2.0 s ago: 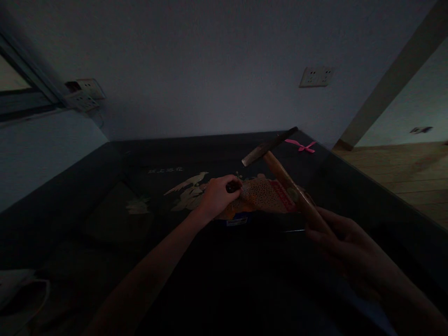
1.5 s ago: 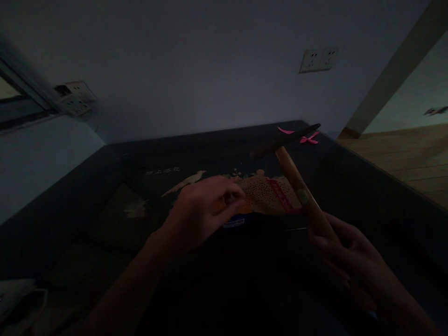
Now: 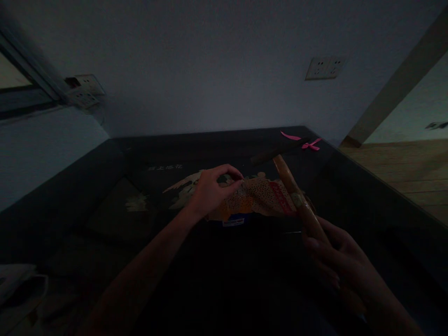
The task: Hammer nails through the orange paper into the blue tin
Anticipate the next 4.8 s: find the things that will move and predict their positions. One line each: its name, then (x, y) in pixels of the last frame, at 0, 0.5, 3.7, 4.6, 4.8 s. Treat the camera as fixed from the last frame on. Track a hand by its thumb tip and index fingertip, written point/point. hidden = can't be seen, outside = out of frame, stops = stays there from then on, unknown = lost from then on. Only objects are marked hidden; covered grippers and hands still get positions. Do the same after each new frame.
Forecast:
wooden-handled hammer: (298, 201) (292, 201) hidden (289, 205) (291, 201)

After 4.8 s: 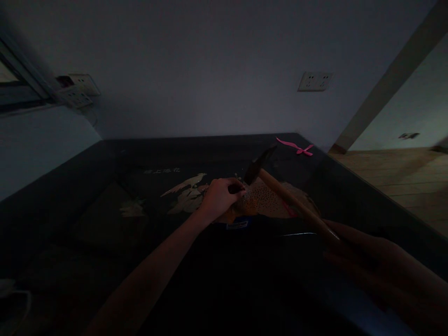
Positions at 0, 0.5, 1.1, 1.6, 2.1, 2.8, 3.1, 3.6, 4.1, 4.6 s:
wooden-handled hammer: (295, 203) (292, 211) (294, 202) (290, 209) (297, 206) (307, 209) (304, 218) (304, 221) (303, 222) (392, 243)
left hand: (243, 193)/(244, 190) (243, 192)/(245, 189) (243, 192)/(245, 191) (243, 193)/(245, 189) (243, 190)/(243, 184) (217, 195)/(215, 188) (218, 195)/(218, 195) (219, 195)/(219, 194) (218, 195)/(218, 195) (213, 224)/(201, 188)
right hand: (324, 255)/(311, 230) (320, 256)/(301, 238) (319, 253)/(301, 233) (316, 253)/(297, 229) (313, 250)/(302, 227) (315, 251)/(301, 228) (311, 256)/(298, 230) (311, 258)/(296, 231) (309, 257)/(297, 232) (377, 300)/(357, 274)

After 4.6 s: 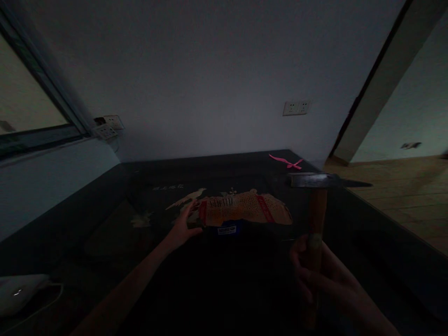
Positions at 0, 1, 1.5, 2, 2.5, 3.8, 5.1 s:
wooden-handled hammer: (316, 229) (329, 267) (293, 247) (286, 229) (286, 228) (285, 226) (285, 221)
orange paper studded with nails: (244, 208) (280, 193) (288, 186) stops
blue tin: (227, 230) (264, 213) (273, 205) stops
left hand: (205, 229)/(198, 200) (259, 215)/(249, 195) (269, 207)/(259, 189) (249, 234)/(253, 219) (253, 245)/(261, 229) (254, 249)/(263, 232) (239, 261)/(251, 262)
right hand: (303, 266)/(299, 255) (329, 273)/(321, 263) (294, 251)/(291, 244) (286, 233)/(282, 226) (287, 231)/(283, 225) (286, 228)/(282, 221) (214, 290)/(205, 265)

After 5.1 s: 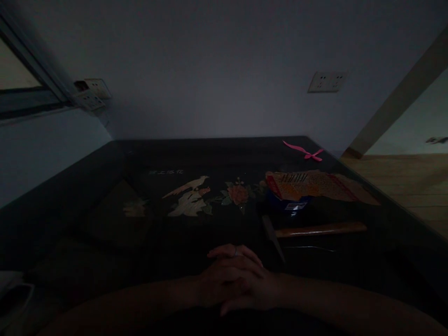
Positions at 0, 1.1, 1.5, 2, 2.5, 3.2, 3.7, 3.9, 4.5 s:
left hand: (253, 284)/(267, 283) (247, 278)/(259, 274) (248, 280)/(261, 277) stops
right hand: (219, 321)/(207, 281) (217, 312)/(207, 271) (217, 313)/(208, 277) (217, 314)/(209, 276) (218, 313)/(208, 274) (217, 315)/(208, 278) (216, 316)/(208, 278) (217, 315)/(208, 279) (217, 314)/(209, 282)

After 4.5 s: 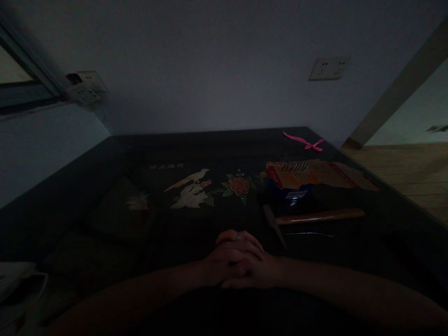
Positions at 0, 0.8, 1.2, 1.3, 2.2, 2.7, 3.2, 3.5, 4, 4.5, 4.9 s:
right hand: (222, 295)/(214, 267) (222, 294)/(213, 268) (222, 296)/(215, 268) (222, 295)/(217, 275) (221, 294)/(213, 272) (221, 295)/(211, 262) (221, 294)/(213, 268) (222, 295)/(212, 265) (222, 294)/(218, 276) (221, 294)/(215, 272) (221, 295)/(211, 263)

